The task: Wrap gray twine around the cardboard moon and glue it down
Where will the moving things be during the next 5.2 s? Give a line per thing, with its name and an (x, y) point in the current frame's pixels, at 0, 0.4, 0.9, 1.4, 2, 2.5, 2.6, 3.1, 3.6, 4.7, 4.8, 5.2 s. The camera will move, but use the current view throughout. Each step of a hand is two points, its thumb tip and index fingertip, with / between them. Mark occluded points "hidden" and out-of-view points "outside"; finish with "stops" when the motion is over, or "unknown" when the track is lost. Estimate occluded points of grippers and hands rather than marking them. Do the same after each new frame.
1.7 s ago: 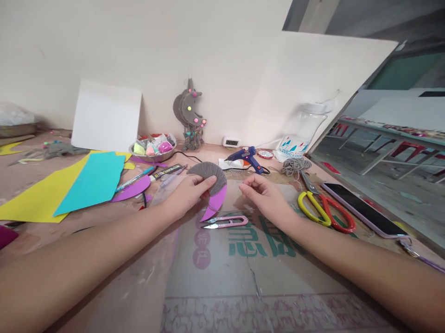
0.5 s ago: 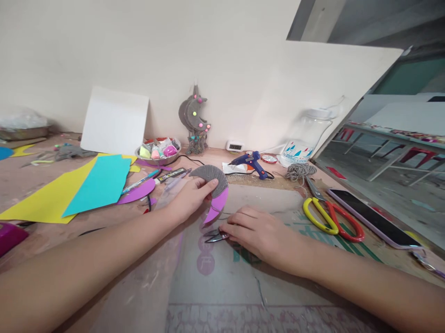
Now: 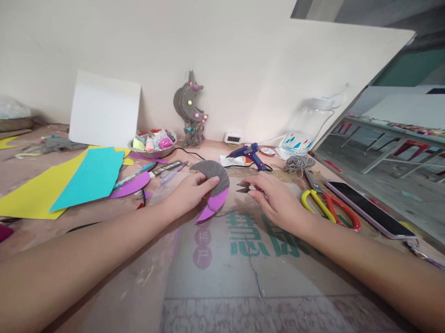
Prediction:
small pink thread snips: (249, 188) (243, 189) (243, 191) stops
left hand: (219, 177)/(211, 193) (222, 180)/(211, 195) (222, 182)/(210, 196) stops
right hand: (250, 191)/(243, 183) (244, 194)/(238, 186) (243, 195)/(238, 188) stops

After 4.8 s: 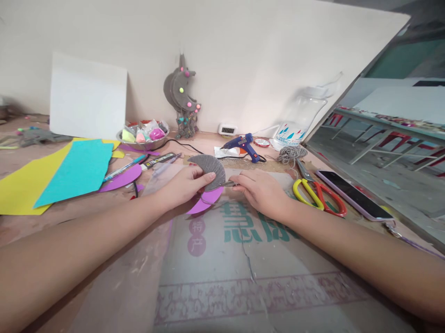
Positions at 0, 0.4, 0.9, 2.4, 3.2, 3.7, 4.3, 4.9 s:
small pink thread snips: (236, 184) (236, 182) (236, 184) (237, 182) (235, 183) (234, 184) (240, 175) (230, 182)
right hand: (235, 187)/(231, 182) (237, 187)/(232, 180) (236, 188)/(231, 182) (238, 185)/(232, 180) (236, 188)/(231, 181) (235, 189)/(230, 183) (241, 179)/(234, 170) (234, 194)/(231, 191)

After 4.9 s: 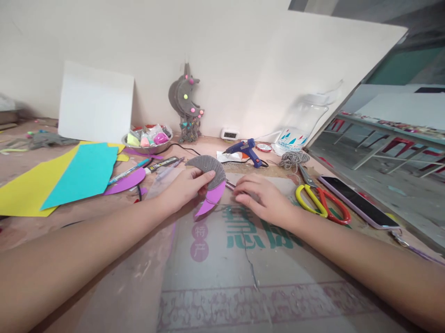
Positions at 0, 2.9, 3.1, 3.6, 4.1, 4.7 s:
purple crescent moon wrapped in gray twine: (216, 170) (214, 168) (212, 166) stops
blue hot glue gun: (245, 148) (248, 146) (258, 141) (255, 189) (252, 192) (251, 193)
left hand: (217, 172)/(208, 186) (217, 171)/(209, 186) (213, 170)/(208, 183) (209, 169)/(203, 185) (210, 172)/(204, 189) (210, 173)/(205, 189)
right hand: (237, 199)/(234, 196) (243, 154)/(245, 154) (251, 148)/(247, 151) (244, 198)/(240, 197) (239, 202)/(249, 203) (238, 201)/(248, 203)

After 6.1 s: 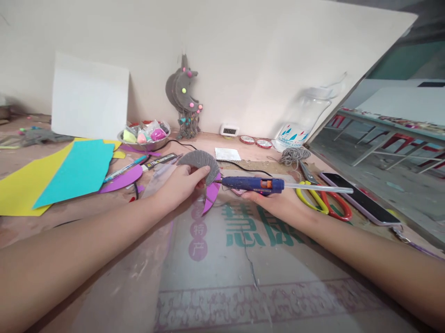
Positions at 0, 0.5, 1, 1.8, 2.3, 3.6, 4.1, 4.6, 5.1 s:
blue hot glue gun: (254, 184) (257, 181) (259, 177) (247, 136) (242, 145) stops
gray twine strand: hidden hidden hidden hidden hidden (232, 207) (238, 178) (233, 190) (221, 208)
right hand: (241, 192)/(240, 188) (244, 186)/(245, 184) (247, 182)/(251, 185) (244, 143)/(248, 144) (246, 155)/(251, 152) (228, 211)/(225, 204) (247, 174)/(244, 186) (238, 187)/(240, 185) (230, 206)/(231, 204)

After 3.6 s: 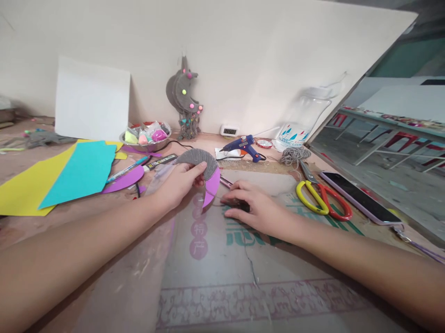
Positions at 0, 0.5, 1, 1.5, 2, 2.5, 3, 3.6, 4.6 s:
purple crescent moon wrapped in gray twine: (209, 164) (215, 167) (214, 168) (211, 165) (211, 164) (210, 165) (210, 165) (214, 167) (218, 173)
gray twine strand: (232, 207) (238, 178) (233, 190) (221, 208) (223, 213) (235, 186) (233, 182) (229, 189) (230, 183)
left hand: (208, 163)/(204, 176) (215, 170)/(208, 185) (216, 170)/(209, 185) (210, 166)/(206, 181) (209, 165)/(206, 178) (209, 164)/(206, 178) (210, 165)/(206, 178) (214, 168)/(207, 180) (220, 178)/(210, 193)
right hand: (228, 211)/(225, 204) (247, 174)/(244, 186) (238, 187)/(240, 185) (230, 206)/(231, 203) (237, 201)/(230, 192) (245, 184)/(240, 179) (243, 185)/(236, 170) (233, 191)/(232, 192) (234, 185)/(233, 189)

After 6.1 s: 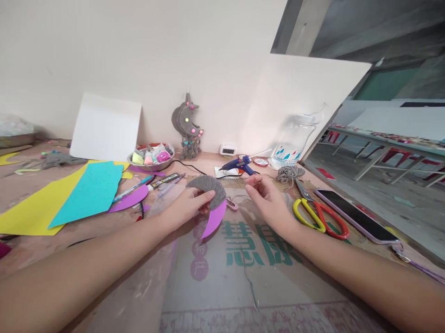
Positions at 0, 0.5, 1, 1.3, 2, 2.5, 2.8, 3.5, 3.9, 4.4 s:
gray twine strand: (237, 190) (231, 198) (229, 198) (230, 198) (228, 198) (231, 200) (231, 199) (233, 200) (233, 203) (229, 198)
left hand: (217, 192)/(210, 206) (218, 191)/(210, 206) (216, 190)/(207, 204) (216, 191)/(207, 203) (216, 190)/(208, 204) (220, 196)/(212, 208) (222, 201)/(208, 212) (214, 191)/(210, 205) stops
right hand: (247, 186)/(246, 184) (229, 206)/(226, 210) (231, 206)/(234, 207) (234, 205)/(235, 207) (235, 202)/(230, 205) (228, 209)/(231, 218) (230, 205)/(235, 219) (228, 206)/(232, 215) (229, 205)/(236, 218) (232, 203)/(231, 217)

